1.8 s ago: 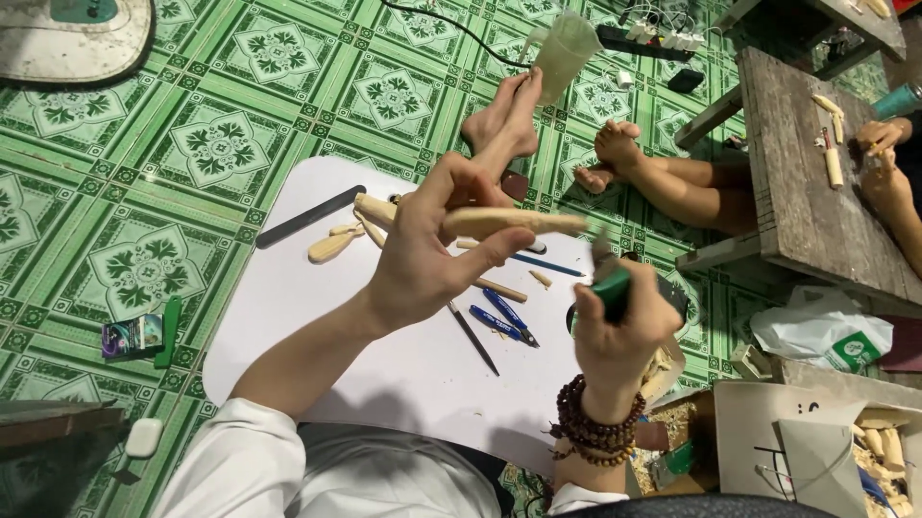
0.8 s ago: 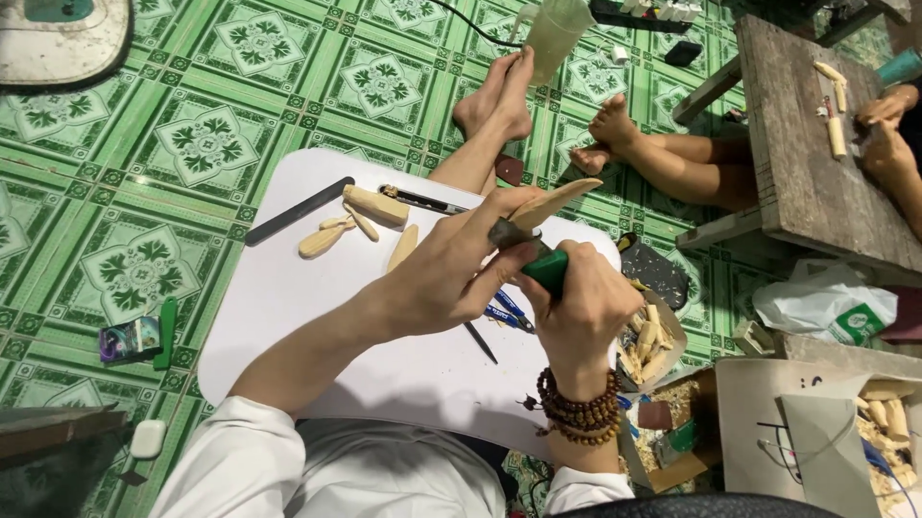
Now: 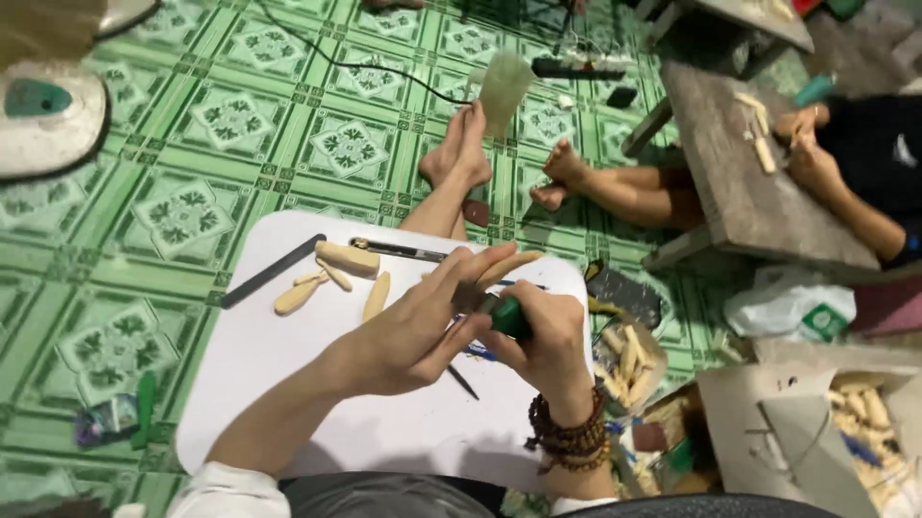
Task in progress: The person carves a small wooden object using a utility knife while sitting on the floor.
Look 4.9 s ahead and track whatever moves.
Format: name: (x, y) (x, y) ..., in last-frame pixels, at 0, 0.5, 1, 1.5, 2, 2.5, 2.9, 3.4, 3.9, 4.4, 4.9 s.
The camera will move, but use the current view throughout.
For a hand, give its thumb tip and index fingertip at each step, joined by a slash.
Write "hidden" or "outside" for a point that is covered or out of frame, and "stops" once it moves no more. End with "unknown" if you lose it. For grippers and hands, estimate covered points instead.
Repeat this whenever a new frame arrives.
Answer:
tapered pale wooden piece: (500, 269) (510, 276) (503, 273) (502, 260) (500, 264) (486, 269) (487, 267) (480, 278) (489, 270) (490, 261) (477, 243)
green-handled utility knife: (504, 312) (515, 317) (525, 303) (508, 300) (518, 299) (509, 301) (512, 304) (518, 306) (512, 304) (530, 305) (508, 298)
left hand: (491, 321)/(517, 252) (495, 325)/(520, 260) (499, 305)/(514, 260) (495, 305)/(509, 249) (511, 309)/(518, 256) (501, 298)/(505, 263) (495, 301)/(503, 258) (504, 308)/(504, 266) (501, 306)/(498, 263) (468, 285)/(496, 266) (461, 278)/(475, 266)
right hand: (480, 327)/(498, 309) (489, 306)/(505, 305) (510, 289)/(519, 305) (495, 281)/(514, 304) (500, 281)/(515, 306) (509, 276)/(514, 301) (489, 284)/(512, 309) (498, 290)/(513, 307) (493, 283)/(520, 303) (501, 281)/(521, 310) (488, 311)/(500, 267)

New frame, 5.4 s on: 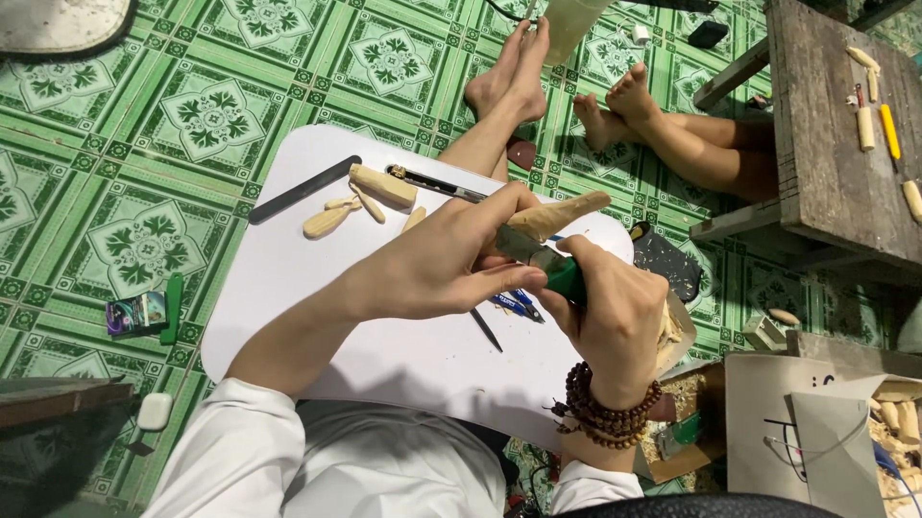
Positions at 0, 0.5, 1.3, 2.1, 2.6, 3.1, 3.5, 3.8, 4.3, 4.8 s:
tapered pale wooden piece: (547, 217) (543, 208) (548, 212) (550, 209) (556, 210) (532, 195) (561, 197) (563, 198) (541, 192) (549, 191)
green-handled utility knife: (562, 273) (565, 264) (557, 257) (569, 264) (574, 266) (580, 236) (570, 254) (572, 257) (568, 233) (561, 257)
left hand: (542, 281)/(536, 239) (544, 269)/(514, 238) (544, 264)/(538, 241) (549, 262)/(528, 238) (556, 260)/(549, 225) (555, 230)/(527, 213) (537, 237)/(567, 211) (547, 244)/(573, 184) (549, 214)/(547, 189) (547, 245)/(577, 170)
right hand: (536, 287)/(567, 249) (540, 281)/(578, 245) (530, 272)/(567, 235) (529, 275)/(572, 236) (530, 276)/(565, 234) (550, 252)/(585, 213) (533, 262)/(567, 217) (536, 263)/(570, 219) (540, 238)/(571, 207) (537, 271)/(557, 221)

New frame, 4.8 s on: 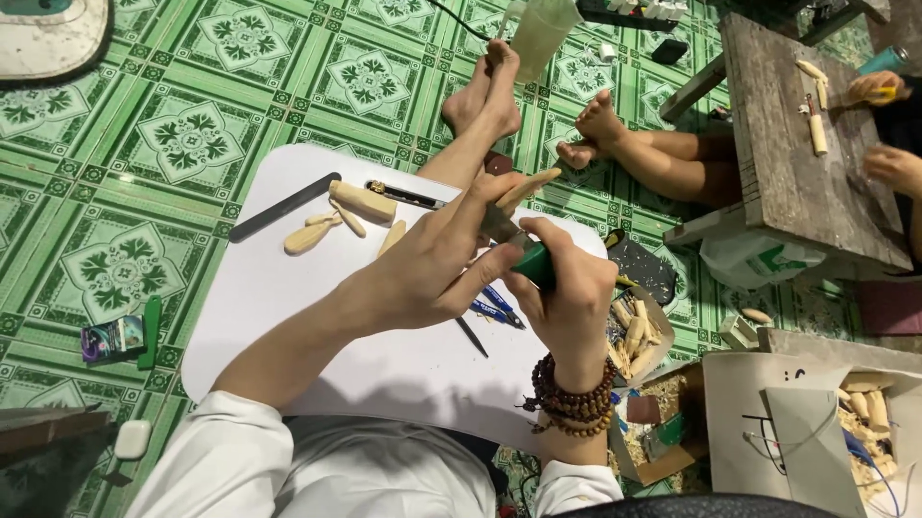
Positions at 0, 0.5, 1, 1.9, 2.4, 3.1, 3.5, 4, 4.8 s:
tapered pale wooden piece: (516, 196) (514, 186) (491, 195) (505, 205) (497, 204) (490, 202) (488, 205) (498, 221) (522, 224)
green-handled utility knife: (532, 258) (530, 244) (566, 247) (538, 247) (534, 257) (534, 252) (530, 253) (535, 260) (546, 262)
left hand: (516, 246)/(541, 175) (515, 233)/(531, 184) (516, 230)/(512, 195) (502, 237)/(530, 197) (495, 240)/(516, 194) (487, 233)/(511, 204) (489, 236)/(506, 217) (500, 258)/(502, 225) (520, 249)/(542, 216)
right hand: (509, 272)/(527, 224) (507, 251)/(535, 200) (534, 234)/(574, 210) (507, 262)/(540, 222) (504, 266)/(528, 230) (501, 260)/(530, 224) (498, 263)/(526, 228) (499, 275)/(529, 225) (518, 268)/(534, 241)

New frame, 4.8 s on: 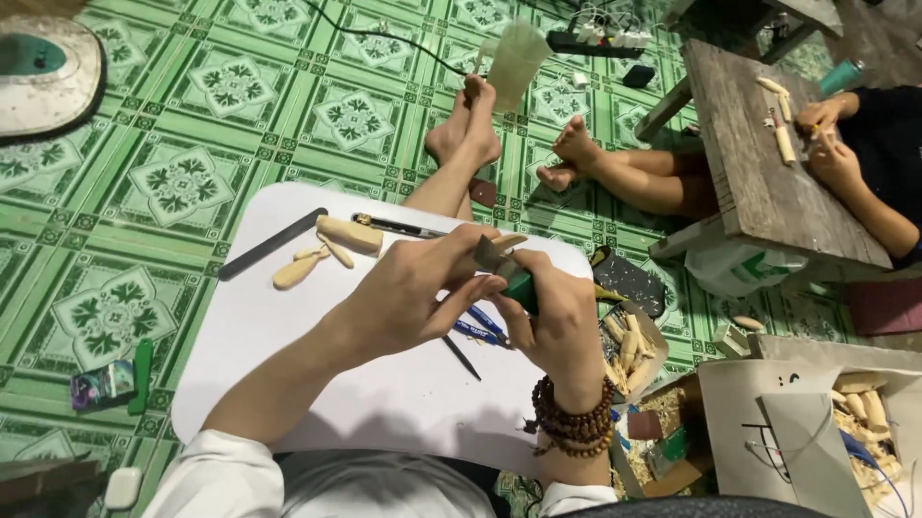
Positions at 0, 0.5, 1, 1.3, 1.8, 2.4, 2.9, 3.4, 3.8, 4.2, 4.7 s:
tapered pale wooden piece: (490, 250) (482, 247) (471, 252) (488, 247) (456, 244) (440, 264) (447, 261) (437, 208) (451, 216) (412, 299) (387, 336)
green-handled utility knife: (519, 285) (521, 280) (519, 289) (521, 285) (517, 294) (519, 284) (509, 274) (565, 292) (608, 269) (517, 295) (432, 352)
left hand: (489, 274)/(507, 242) (498, 270)/(495, 249) (491, 288)/(502, 255) (494, 277)/(503, 246) (501, 286)/(465, 260) (508, 280)/(427, 280) (507, 276)/(435, 278) (429, 208)/(458, 127) (463, 228)/(474, 203) (416, 312)/(411, 293) (385, 349)/(380, 325)
right hand: (492, 292)/(506, 265) (492, 276)/(523, 254) (496, 294)/(511, 261) (488, 292)/(508, 251) (492, 287)/(499, 245) (533, 306)/(516, 280) (522, 295)/(505, 284) (583, 290)/(562, 270) (611, 268)/(590, 230) (500, 302)/(493, 266) (430, 367)/(441, 332)

